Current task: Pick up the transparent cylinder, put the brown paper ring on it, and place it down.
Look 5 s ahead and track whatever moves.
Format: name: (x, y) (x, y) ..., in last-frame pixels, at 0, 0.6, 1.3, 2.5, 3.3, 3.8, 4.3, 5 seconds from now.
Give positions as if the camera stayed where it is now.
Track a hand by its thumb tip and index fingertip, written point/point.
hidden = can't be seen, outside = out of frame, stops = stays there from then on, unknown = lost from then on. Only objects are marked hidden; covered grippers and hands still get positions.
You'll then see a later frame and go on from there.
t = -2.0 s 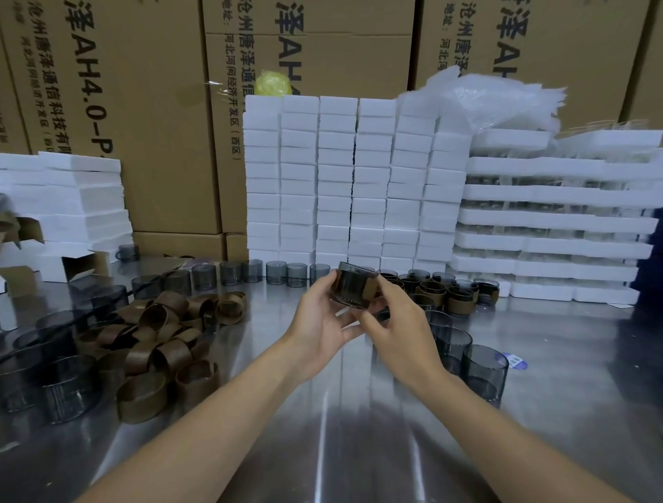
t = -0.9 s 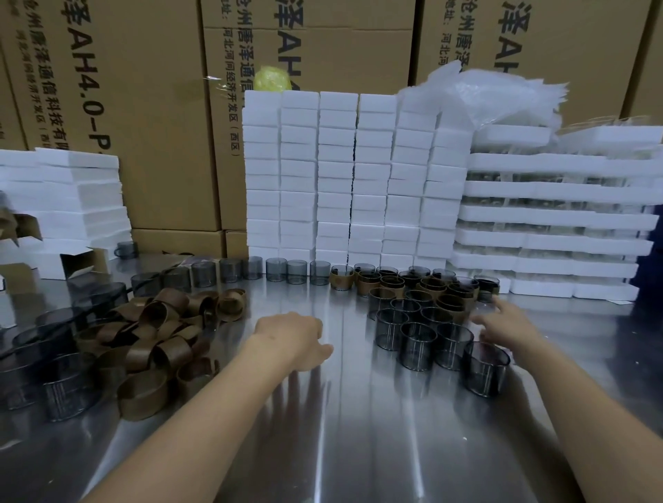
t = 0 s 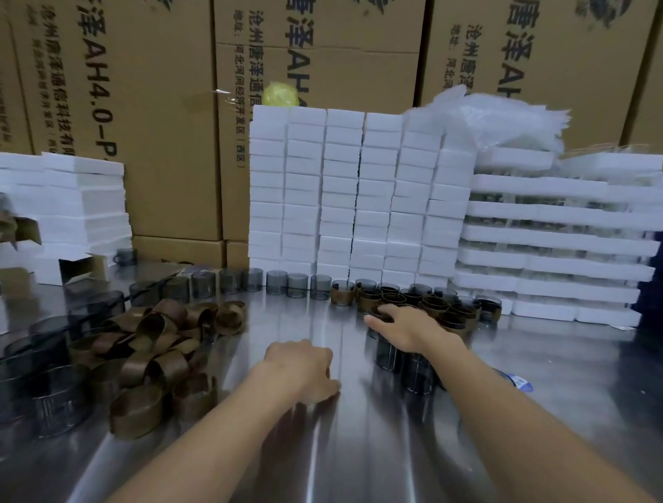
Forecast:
smoky transparent cylinder: hidden hidden (372, 303) (346, 286) (359, 286) (354, 304) (353, 296) (370, 291)
smoky transparent cylinder: (379, 323) (343, 336) (342, 343) stops
left hand: (341, 379)/(324, 365) (341, 380)/(324, 363) (342, 382)/(323, 365) (354, 295)/(336, 255) (346, 252)/(388, 298) (360, 266)/(384, 293) (320, 259)/(375, 279) (345, 265)/(371, 260)
right hand: (366, 316)/(380, 306) (337, 337)/(357, 343) (371, 293)/(372, 286) (345, 302)/(362, 248) (389, 260)/(372, 259) (336, 308)/(357, 277) (345, 294)/(361, 258) (395, 261)/(352, 269)

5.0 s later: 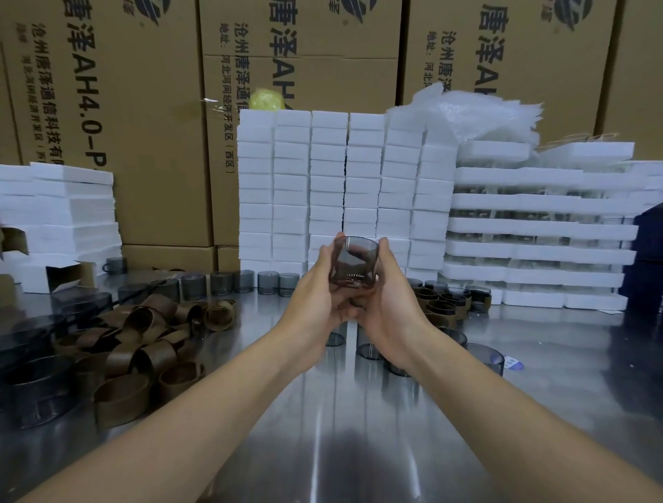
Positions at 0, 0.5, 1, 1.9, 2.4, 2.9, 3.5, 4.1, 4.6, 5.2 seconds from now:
smoky transparent cylinder: (353, 262) (339, 276) (335, 284) (347, 291) (372, 272) (368, 258) (378, 263) (372, 264) (363, 268) (355, 288)
brown paper ring: (219, 315) (219, 315) (219, 315) (212, 313) (299, 285) (324, 259) (348, 267) (341, 265) (335, 270) (349, 300)
left hand: (330, 243)/(355, 240) (315, 257)/(348, 271) (306, 251)/(351, 271) (256, 324)/(249, 314) (314, 298)/(303, 271) (339, 277)/(329, 235) (338, 253)/(345, 243) (329, 235)/(340, 269) (332, 234)/(345, 269) (347, 256)/(360, 280)
right hand: (379, 239)/(338, 252) (323, 263)/(333, 268) (348, 252)/(339, 273) (334, 268)/(341, 286) (356, 267)/(389, 258) (343, 267)/(373, 236) (331, 281)/(380, 241) (322, 279)/(370, 242) (314, 285)/(355, 248) (334, 302)/(349, 252)

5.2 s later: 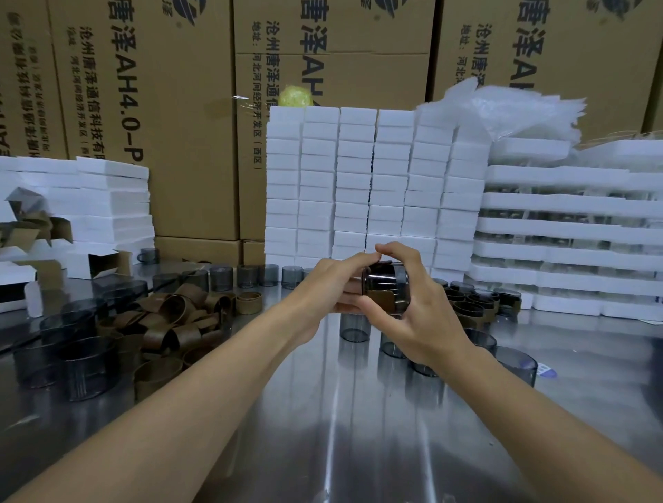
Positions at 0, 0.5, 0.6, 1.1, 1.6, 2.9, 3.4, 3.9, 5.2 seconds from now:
smoky transparent cylinder: (384, 284) (385, 282) (386, 278) (380, 250) (382, 252) (353, 276) (359, 272) (385, 259) (395, 250)
brown paper ring: (379, 296) (384, 293) (386, 288) (380, 260) (386, 255) (353, 278) (359, 274) (386, 260) (396, 252)
left hand: (376, 252)/(388, 276) (382, 250)/(399, 265) (380, 253)/(397, 266) (361, 239)/(371, 229) (364, 239)/(376, 234) (332, 234)/(378, 277) (329, 232)/(380, 266) (358, 228)/(384, 246) (367, 231)/(380, 250)
right hand: (363, 298)/(378, 248) (367, 295)/(379, 237) (368, 293)/(386, 229) (377, 269)/(393, 226) (378, 277)/(394, 234) (341, 304)/(361, 241) (343, 292)/(364, 254) (359, 275)/(382, 235) (373, 252)/(393, 237)

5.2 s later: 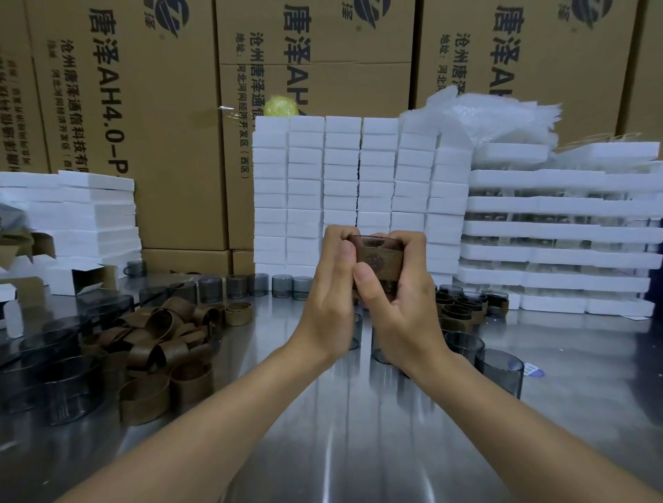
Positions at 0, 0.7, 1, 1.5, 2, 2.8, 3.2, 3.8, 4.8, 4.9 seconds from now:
smoky transparent cylinder: (376, 260) (488, 296) (493, 329) (478, 325) (449, 327) stops
smoky transparent cylinder: (353, 334) (353, 334) (353, 334) (353, 334) (353, 334) (353, 334) (340, 337) (325, 280) (320, 274) (323, 268)
brown paper ring: (376, 262) (487, 303) (493, 335) (478, 329) (449, 330) stops
left hand: (351, 241)/(365, 258) (352, 315)/(358, 311) (352, 317)/(358, 316) (355, 325)/(359, 323) (356, 329)/(360, 331) (294, 341)/(298, 320) (359, 344)/(343, 322) (344, 292)/(321, 261) (336, 284)/(312, 253) (340, 282)/(315, 248)
right hand: (357, 261)/(377, 246) (471, 301)/(497, 308) (479, 339)/(506, 344) (466, 331)/(473, 315) (456, 297)/(446, 312) (350, 356)/(350, 327) (359, 348)/(364, 309) (340, 332)/(349, 264) (336, 327)/(346, 258) (335, 324)/(347, 256)

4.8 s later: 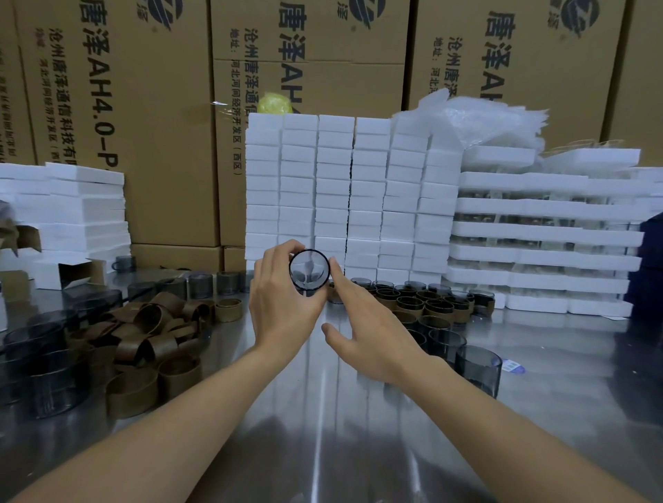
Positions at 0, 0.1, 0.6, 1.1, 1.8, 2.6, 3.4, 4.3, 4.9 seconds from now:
smoky transparent cylinder: (309, 270) (311, 264) (308, 264) (307, 268) (334, 263) (353, 273) (338, 271) (343, 262) (346, 301)
left hand: (325, 281)/(302, 250) (329, 279)/(306, 245) (298, 242)/(333, 274) (301, 248)/(333, 270) (318, 239)/(340, 252) (352, 270)/(359, 240) (311, 254)/(355, 268) (345, 243)/(359, 256) (341, 261)/(362, 286)
right hand: (325, 323)/(335, 256) (323, 320)/(337, 253) (319, 316)/(327, 250) (321, 316)/(324, 256) (315, 301)/(350, 234) (342, 289)/(353, 249) (337, 294)/(347, 249) (340, 284)/(360, 229) (333, 277)/(329, 278)

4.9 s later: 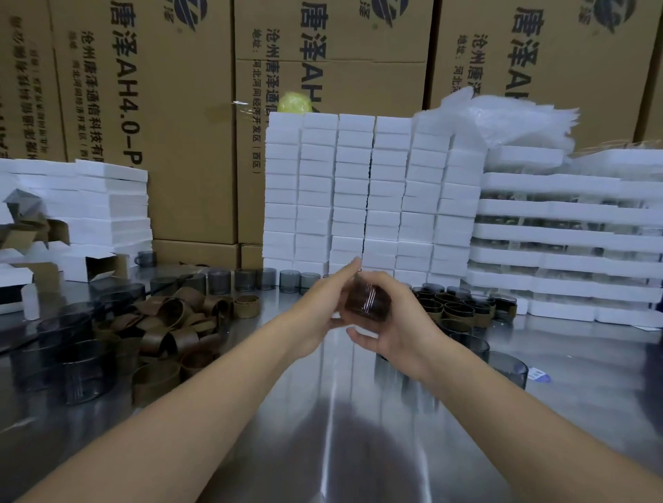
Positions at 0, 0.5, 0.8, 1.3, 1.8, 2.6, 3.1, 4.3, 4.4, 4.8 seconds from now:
smoky transparent cylinder: (368, 301) (365, 313) (365, 314) (362, 311) (361, 311) (389, 281) (383, 274) (385, 283) stops
brown paper ring: hidden hidden hidden (247, 303) (279, 317) (342, 287) (355, 278) (365, 289) (366, 291) (364, 296)
left hand: (363, 260)/(383, 287) (282, 319)/(274, 293) (267, 321)/(250, 302) (271, 328)/(268, 311) (277, 325)/(277, 294) (349, 305)/(347, 267) (352, 262)/(361, 274) (376, 261)/(376, 294) (377, 261)/(380, 296) (375, 261)/(388, 297)
right hand: (354, 276)/(349, 278) (345, 289)/(347, 296) (346, 290)/(347, 293) (342, 290)/(344, 298) (342, 289)/(346, 296) (361, 287)/(390, 262) (368, 292)/(375, 252) (352, 293)/(381, 266) (354, 292)/(382, 266) (353, 298)/(377, 261)

